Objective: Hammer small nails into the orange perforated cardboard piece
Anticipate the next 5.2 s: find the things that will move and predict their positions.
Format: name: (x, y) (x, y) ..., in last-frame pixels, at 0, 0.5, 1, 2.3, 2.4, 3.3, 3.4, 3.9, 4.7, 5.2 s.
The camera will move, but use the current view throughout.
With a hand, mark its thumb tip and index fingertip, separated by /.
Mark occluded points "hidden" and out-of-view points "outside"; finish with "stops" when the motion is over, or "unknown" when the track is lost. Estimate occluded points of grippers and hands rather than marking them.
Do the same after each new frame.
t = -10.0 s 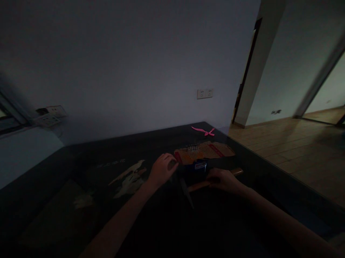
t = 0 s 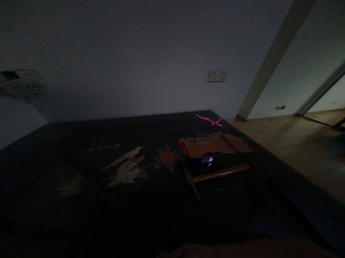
wooden-handled hammer: (213, 176) (213, 176) (213, 176) (213, 176) (213, 175) (183, 198) (170, 194) (122, 180) (122, 179) (120, 176)

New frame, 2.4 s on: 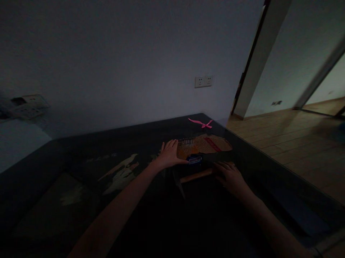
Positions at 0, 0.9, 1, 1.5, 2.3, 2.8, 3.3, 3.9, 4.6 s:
wooden-handled hammer: (198, 175) (166, 196) (157, 194) (115, 184) (115, 182) (111, 180) stops
orange perforated cardboard piece: (201, 145) (201, 145) (201, 145) (201, 145) (201, 145) (201, 145) (196, 147) (164, 175) (146, 187)
small blue box: (194, 159) (194, 159) (194, 159) (194, 159) (194, 159) (190, 160) (189, 159) (161, 193) (155, 201)
left hand: (187, 162)/(179, 141) (151, 195)/(153, 195) (149, 213)/(151, 213) (149, 241)/(146, 237) (147, 238)/(150, 237) (149, 233)/(152, 236) (149, 232)/(152, 235) (119, 205)/(124, 209) (132, 187)/(135, 174)
right hand: (216, 174)/(214, 165) (187, 206)/(181, 196) (178, 209)/(170, 197) (124, 199)/(125, 190) (118, 192)/(122, 183) (200, 163)/(200, 158) (195, 153)/(194, 148) (165, 188)/(164, 181) (171, 221)/(163, 217)

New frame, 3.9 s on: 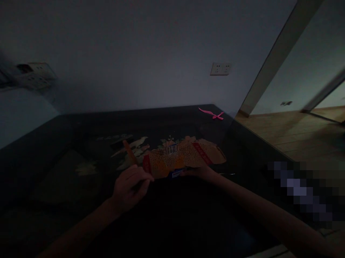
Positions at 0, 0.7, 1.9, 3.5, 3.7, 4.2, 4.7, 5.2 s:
orange perforated cardboard piece: (183, 156) (182, 160) (183, 185) (193, 233) (186, 247) stops
left hand: (147, 176)/(152, 181) (155, 163)/(156, 151) (158, 156)/(159, 154) (155, 151)/(155, 149) (133, 157)/(134, 155) (102, 182)/(104, 181) (84, 205)/(95, 194) (86, 199)/(97, 189)
right hand: (181, 169)/(179, 163) (197, 194)/(188, 191) (169, 153)/(169, 147) (169, 150)/(170, 145) (170, 151)/(170, 146) (169, 150)/(170, 146) (139, 177)/(139, 167) (89, 217)/(88, 207)

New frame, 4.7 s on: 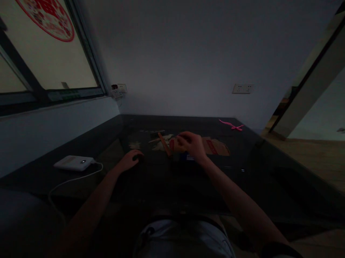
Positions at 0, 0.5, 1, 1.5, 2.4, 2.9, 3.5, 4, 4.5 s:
left hand: (138, 160)/(143, 156) (138, 158)/(143, 155) (142, 158)/(145, 155) (175, 139)/(177, 137) (182, 137)/(181, 138) (134, 155)/(134, 157) (137, 156)/(139, 153) (149, 159)/(151, 152) (145, 155)/(149, 152)
right hand: (174, 142)/(174, 138) (141, 164)/(141, 160) (164, 168)/(163, 165) (193, 138)/(192, 135) (188, 136)/(189, 134) (149, 157)/(149, 153) (140, 158)/(140, 154) (152, 164)/(151, 160) (160, 171)/(158, 167)

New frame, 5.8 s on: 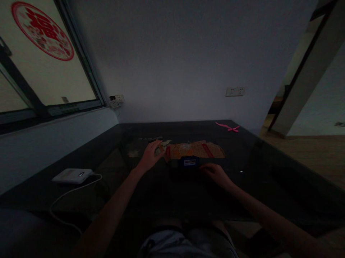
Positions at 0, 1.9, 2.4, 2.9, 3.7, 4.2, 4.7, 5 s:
orange perforated cardboard piece: (194, 150) hidden (142, 139) (142, 140) (138, 141) stops
small blue box: (189, 162) hidden (139, 152) stops
right hand: (200, 170)/(199, 168) (201, 170)/(200, 169) (200, 170)/(200, 169) (200, 170)/(199, 169) (179, 157)/(178, 154) (179, 162)/(178, 158) (179, 165)/(177, 159) (178, 165)/(177, 159)

